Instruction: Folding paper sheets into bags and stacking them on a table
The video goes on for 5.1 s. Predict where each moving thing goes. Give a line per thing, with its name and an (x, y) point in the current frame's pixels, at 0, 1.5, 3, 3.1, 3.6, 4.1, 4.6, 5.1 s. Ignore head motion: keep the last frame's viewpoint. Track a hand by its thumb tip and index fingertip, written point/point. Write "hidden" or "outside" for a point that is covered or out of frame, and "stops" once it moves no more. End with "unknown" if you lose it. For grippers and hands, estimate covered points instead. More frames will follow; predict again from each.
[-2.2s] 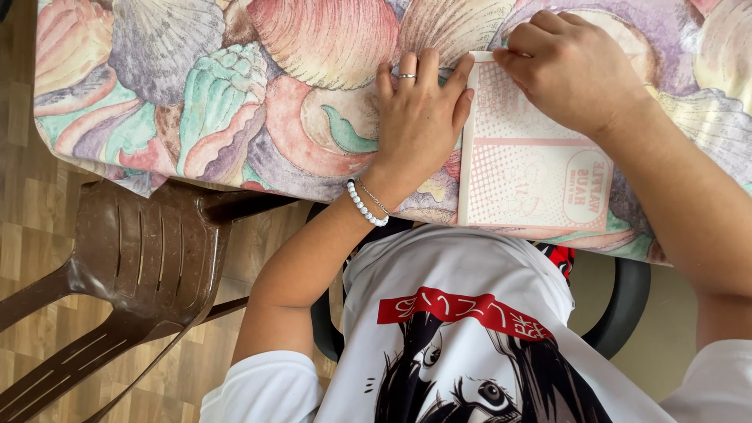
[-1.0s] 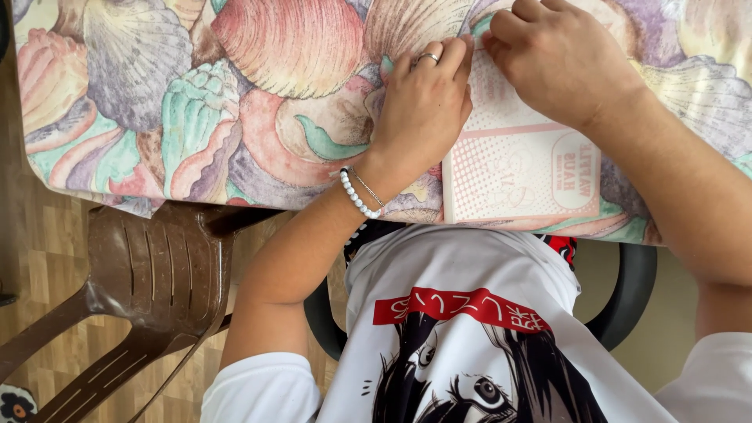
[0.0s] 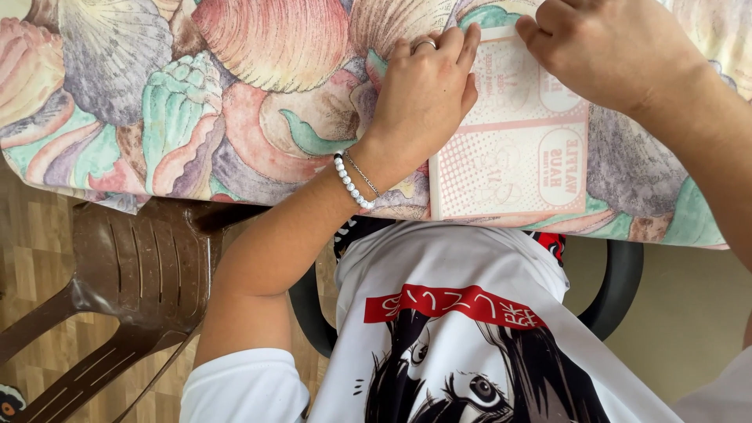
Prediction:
orange-and-white Waffle Haus paper bag sheet: (509, 125) (510, 123) (511, 128) (511, 127) (509, 129) (509, 128) (532, 118) (579, 104)
left hand: (471, 75)/(473, 23) (487, 73)/(513, 13) (491, 89)/(520, 27) (489, 85)/(518, 27) (491, 88)/(524, 29) (482, 77)/(517, 30) (510, 45)/(509, 39) (455, 128)/(454, 99)
right hand: (556, 29)/(546, 34) (563, 16)/(610, 38) (608, 39)/(604, 64) (605, 38)/(605, 64) (577, 32)/(583, 51) (641, 24)/(600, 21) (605, 115)/outside (613, 90)/(656, 61)

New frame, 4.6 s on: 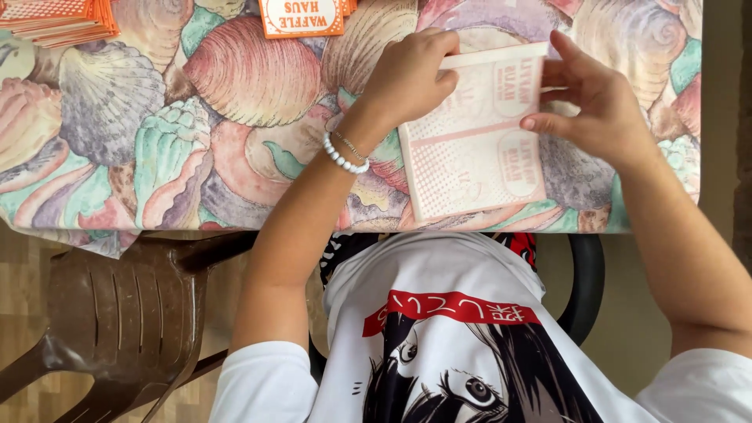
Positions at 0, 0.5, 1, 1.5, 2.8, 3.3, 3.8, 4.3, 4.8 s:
orange-and-white Waffle Haus paper bag sheet: (474, 130) (502, 112) (502, 133) (490, 128) (481, 135) (481, 138) (481, 135) (489, 134) (490, 135)
left hand: (448, 74)/(446, 70) (407, 138)/(404, 116) (411, 120)/(414, 117) (405, 161)/(417, 153) (411, 111)/(417, 97) (421, 105)/(432, 99) (410, 101)/(420, 103) (424, 163)/(432, 114) (427, 168)/(433, 116)
right hand: (529, 123)/(553, 31) (528, 101)/(554, 77) (532, 104)/(539, 95) (533, 108)/(519, 91) (431, 180)/(418, 172) (432, 179)/(419, 172) (432, 179)/(421, 170) (433, 179)/(422, 170) (481, 170)/(463, 167)

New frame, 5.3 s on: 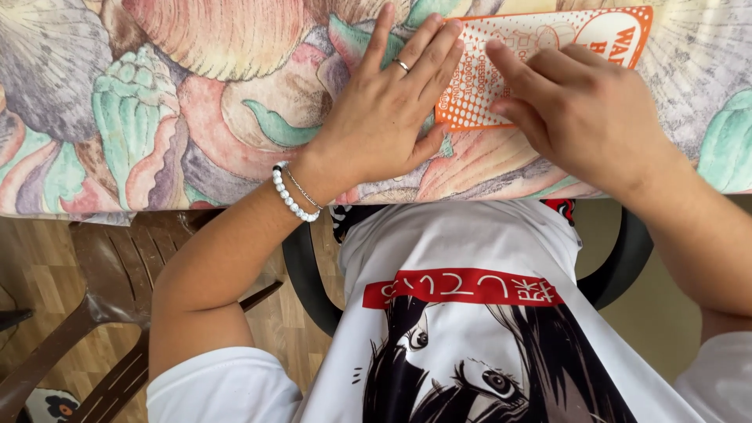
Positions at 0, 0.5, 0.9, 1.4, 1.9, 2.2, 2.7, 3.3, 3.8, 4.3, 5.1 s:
orange-and-white Waffle Haus paper bag sheet: (538, 71) (529, 73) (533, 65) (528, 66) (534, 67) (534, 67) (530, 77) outside outside outside outside
left hand: (450, 128)/(461, 45) (446, 127)/(456, 47) (451, 128)/(470, 39) (455, 129)/(475, 31) (470, 130)/(485, 12) (468, 125)/(482, 16) (451, 30)/(479, 27) outside outside outside outside
right hand: (496, 108)/(491, 51) (577, 40)/(588, 2) (561, 124)/(560, 109) (568, 128)/(556, 122) (509, 67)/(511, 8) (626, 24)/outside (643, 2)/outside (672, 5)/outside outside outside outside

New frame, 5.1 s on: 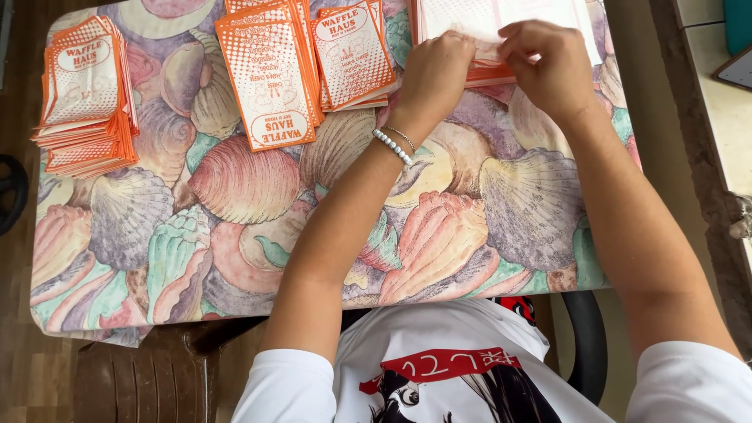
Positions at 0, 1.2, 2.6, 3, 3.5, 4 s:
orange-and-white Waffle Haus paper bag sheet: (499, 21) (502, 37) (426, 208) (341, 277) (288, 279) (273, 288)
left hand: (452, 55)/(456, 76) (459, 60)/(467, 74) (405, 164)/(411, 154) (350, 173)/(340, 186) (329, 177)/(328, 147) (330, 178)/(333, 163)
right hand: (514, 52)/(500, 54) (504, 39)/(503, 51) (455, 270)/(443, 245) (475, 159)/(489, 92) (459, 171)/(483, 138) (467, 173)/(494, 127)

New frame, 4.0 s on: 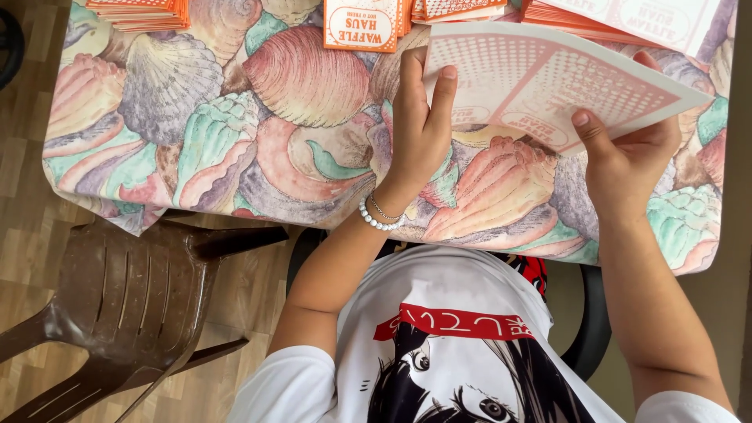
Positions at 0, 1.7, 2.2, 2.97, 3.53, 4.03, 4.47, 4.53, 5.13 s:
orange-and-white Waffle Haus paper bag sheet: (541, 85) (518, 82) (519, 77) (529, 167) (529, 170) (550, 132) (581, 88) (569, 108) (512, 169)
left hand: (449, 70)/(448, 57) (447, 79)/(444, 80) (446, 81)/(446, 81) (456, 98)/(462, 83) (458, 101)/(465, 99) (496, 72)/(490, 80) (498, 47)/(524, 41) (505, 50)/(527, 46) (448, 98)/(453, 104)
right hand: (581, 109)/(636, 60) (583, 53)/(610, 30) (584, 18)/(583, 31) (546, 92)/(536, 102) (544, 96)/(536, 102) unknown

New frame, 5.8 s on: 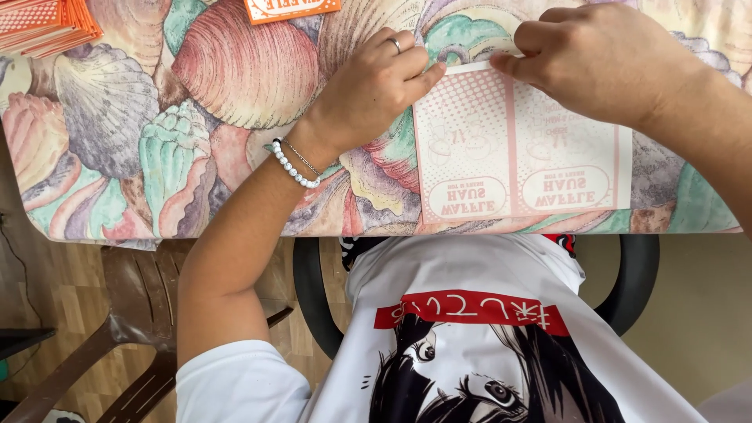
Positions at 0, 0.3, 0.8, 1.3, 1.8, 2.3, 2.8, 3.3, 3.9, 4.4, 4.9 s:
left hand: (433, 68)/(439, 66) (438, 74)/(430, 80) (442, 67)/(429, 78) (440, 65)/(421, 82) (440, 63)/(415, 85) (397, 91)/(412, 72) (439, 139)/(449, 86) (436, 141)/(448, 87) (468, 120)/(468, 60) (484, 113)/(477, 60) (480, 119)/(502, 56)
right hand: (519, 60)/(504, 60) (524, 67)/(501, 65) (517, 73)/(485, 71) (496, 78)/(485, 79) (486, 79)/(504, 81) (515, 83)/(468, 69) (506, 87)/(463, 69) (517, 73)/(495, 58) (544, 70)/(544, 94) (524, 60)/(563, 80) (554, 50)/(596, 74)

